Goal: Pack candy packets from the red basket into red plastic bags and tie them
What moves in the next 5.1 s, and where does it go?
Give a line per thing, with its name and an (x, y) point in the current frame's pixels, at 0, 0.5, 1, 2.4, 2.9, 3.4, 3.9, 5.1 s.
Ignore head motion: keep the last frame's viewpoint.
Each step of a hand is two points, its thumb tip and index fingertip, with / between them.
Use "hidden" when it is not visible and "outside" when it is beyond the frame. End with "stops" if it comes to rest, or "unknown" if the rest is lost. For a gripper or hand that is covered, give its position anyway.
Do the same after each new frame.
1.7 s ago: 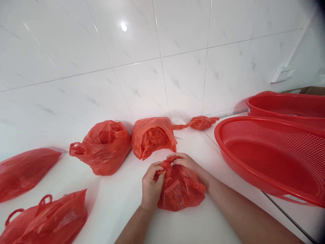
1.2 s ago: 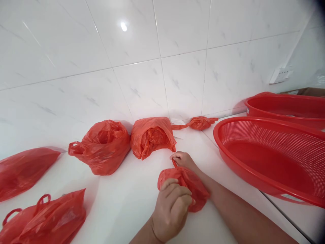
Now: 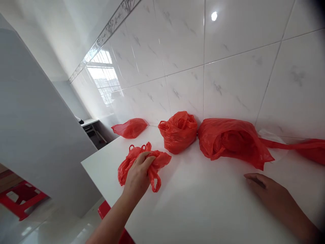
red plastic bag: (144, 166) (150, 169) (148, 168) stops
red plastic bag: hidden hidden hidden hidden (233, 150) (235, 189) (236, 191) (239, 178)
left hand: (154, 171)/(159, 162) (153, 178)/(158, 170) (177, 176)/(184, 168) (220, 156)/(219, 146) (218, 156)/(218, 146) (213, 157)/(219, 153) (230, 179)/(222, 159) (214, 167)/(218, 160)
right hand: (249, 181)/(245, 179) (250, 181)/(243, 179) (230, 161)/(232, 148) unknown

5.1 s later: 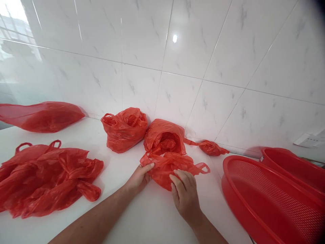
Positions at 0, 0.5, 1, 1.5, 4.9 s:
red plastic bag: (170, 169) (172, 174) (164, 180) (166, 177) (163, 176)
left hand: (155, 163)/(158, 157) (145, 154)/(142, 146) (143, 176)/(153, 167) unknown
right hand: (177, 184)/(171, 176) (177, 179)/(177, 169) (177, 193)/(174, 166) (182, 177)/(182, 166) unknown

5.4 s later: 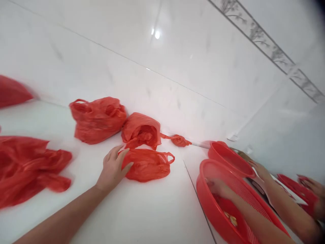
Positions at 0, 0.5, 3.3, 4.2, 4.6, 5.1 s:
red plastic bag: (146, 165) (144, 167) (142, 162) (140, 163) (142, 162) (147, 162)
red candy packets: hidden (191, 156) (145, 164) stops
orange and red candy packets: (232, 220) hidden hidden (149, 159) (154, 161) (154, 161)
left hand: (131, 162)/(130, 150) (123, 160)/(118, 148) (125, 161)/(124, 152) stops

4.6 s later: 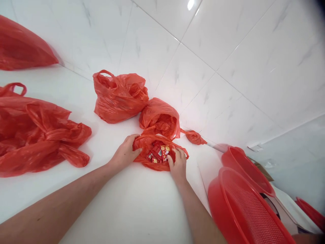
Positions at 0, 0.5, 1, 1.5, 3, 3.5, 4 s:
red plastic bag: (157, 152) (164, 154) (168, 155) (178, 146) (167, 150) (167, 157) (165, 160)
left hand: (140, 148)/(140, 136) (141, 148)/(139, 136) (145, 141)/(140, 138) (165, 107)/(159, 97) (155, 134)/(156, 136) (160, 142)/(160, 140) (159, 139)/(158, 138)
right hand: (170, 155)/(173, 149) (183, 155)/(186, 148) (196, 157)/(205, 153) (212, 146)/(210, 146) (190, 142)/(187, 142) (191, 144)/(183, 146) (178, 150)/(172, 141)

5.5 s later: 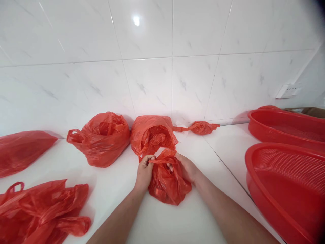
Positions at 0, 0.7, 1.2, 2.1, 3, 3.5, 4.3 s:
red plastic bag: (169, 179) (168, 181) (169, 186) (173, 182) (159, 210) outside (12, 243)
left hand: (155, 158)/(156, 157) (155, 160)/(161, 158) (154, 162)/(161, 159) (165, 208)/(173, 212) (141, 216)/(153, 193) outside (117, 196)/(119, 172)
right hand: (174, 154)/(169, 159) (170, 161)/(170, 163) (171, 164)/(166, 162) (181, 154)/(179, 153) (183, 152)/(180, 153) (180, 156)/(179, 154) (159, 163)/(154, 157)

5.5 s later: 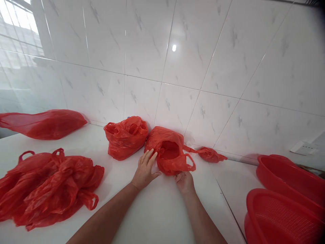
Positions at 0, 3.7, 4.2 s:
red plastic bag: (174, 162) (180, 194) (177, 194)
left hand: (158, 171)/(157, 154) (170, 178)/(171, 165) (167, 200)/(175, 175)
right hand: (181, 165)/(177, 162) (188, 196)/(186, 193) (181, 188)/(174, 181)

